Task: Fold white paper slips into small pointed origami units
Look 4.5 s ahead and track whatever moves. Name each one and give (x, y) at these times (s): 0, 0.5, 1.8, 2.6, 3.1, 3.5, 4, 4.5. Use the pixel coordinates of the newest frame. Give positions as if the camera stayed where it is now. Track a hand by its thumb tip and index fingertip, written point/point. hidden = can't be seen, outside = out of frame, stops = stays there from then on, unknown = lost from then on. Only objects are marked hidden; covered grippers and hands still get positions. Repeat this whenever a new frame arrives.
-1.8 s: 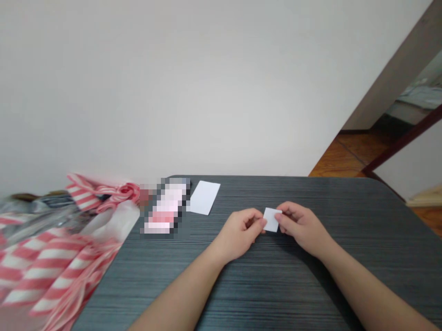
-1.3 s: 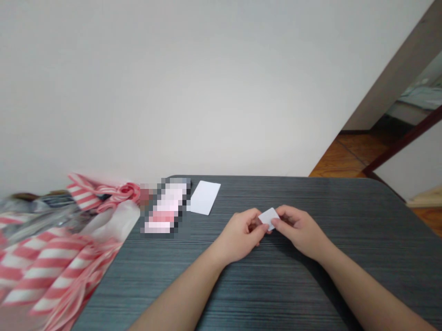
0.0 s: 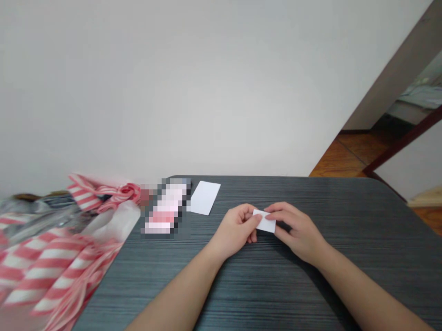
right hand: (274, 225)/(264, 221) (273, 227)/(269, 225) (271, 220)/(268, 220) (273, 219)/(270, 226) (271, 219)/(269, 226) (272, 219)/(270, 227) (278, 213)/(270, 221) (274, 219)/(272, 227)

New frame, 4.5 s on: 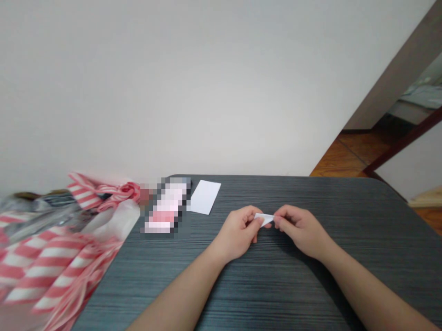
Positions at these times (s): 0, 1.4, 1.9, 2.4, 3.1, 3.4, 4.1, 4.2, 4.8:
left hand: (265, 219)/(267, 226) (270, 226)/(267, 227) (268, 224)/(269, 234) (267, 224)/(269, 230) (268, 221)/(270, 232) (268, 222)/(269, 232) (269, 223)/(268, 238) stops

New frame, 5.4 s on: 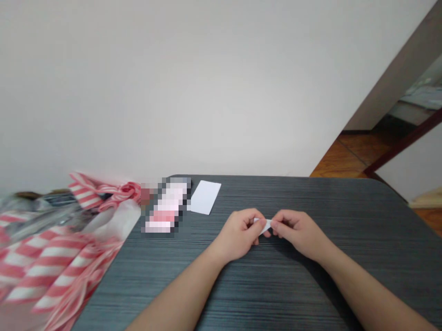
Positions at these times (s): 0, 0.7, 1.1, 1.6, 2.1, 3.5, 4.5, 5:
small white paper slip: (267, 225) (265, 227) (272, 222) (267, 223) (268, 226) (272, 232) (271, 223) (270, 222)
right hand: (272, 224)/(274, 233) (275, 220)/(274, 227) (275, 219)/(271, 224) (273, 220)/(269, 222) (272, 221)/(275, 226) (272, 220)/(272, 227) (272, 224)/(273, 234) (275, 220)/(274, 234)

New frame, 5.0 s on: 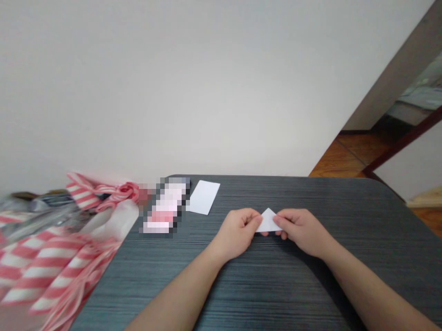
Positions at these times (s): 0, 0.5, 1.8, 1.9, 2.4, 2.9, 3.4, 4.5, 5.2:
right hand: (274, 220)/(273, 233) (271, 231)/(268, 225) (273, 222)/(272, 224) (273, 222)/(271, 221) (271, 227)/(273, 236) stops

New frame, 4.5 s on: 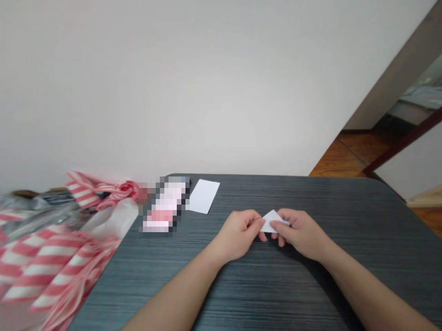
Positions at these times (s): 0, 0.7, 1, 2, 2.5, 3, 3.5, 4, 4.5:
small white paper slip: (272, 222) (270, 221) (268, 221) (270, 216) (267, 218) (270, 217) (263, 215) (266, 220) (264, 213)
left hand: (264, 221)/(264, 238) (266, 224)/(266, 238) (265, 223)/(265, 239) (264, 214)/(263, 223) (262, 216)/(260, 219) (263, 216)/(253, 220) (260, 210)/(263, 226) (266, 217)/(268, 226) (264, 209)/(266, 214)
right hand: (272, 225)/(274, 235) (270, 224)/(273, 235) (273, 223)/(278, 236) (277, 220)/(281, 233) (274, 225)/(273, 224) (277, 221)/(272, 222) (271, 232)/(265, 219) (280, 223)/(271, 218) (275, 226)/(268, 216)

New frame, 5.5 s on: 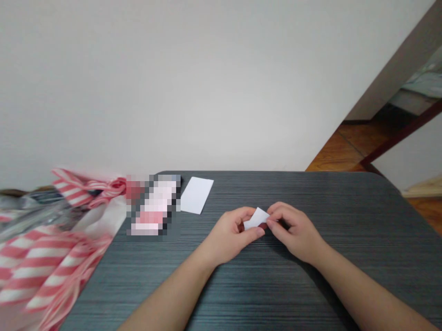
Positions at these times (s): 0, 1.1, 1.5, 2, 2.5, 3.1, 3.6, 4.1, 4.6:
left hand: (265, 231)/(264, 225) (261, 220)/(264, 226) (262, 222)/(264, 228) (260, 222)/(263, 229) (263, 230)/(264, 237) (262, 226)/(262, 238) (264, 227)/(262, 239) (259, 221)/(257, 234) (255, 219)/(255, 232)
right hand: (270, 222)/(270, 229) (268, 222)/(266, 229) (270, 224)/(267, 229) (268, 223)/(270, 233) (265, 230)/(266, 239) (269, 224)/(273, 236) (267, 227)/(271, 237) (270, 221)/(273, 233) (272, 220)/(275, 232)

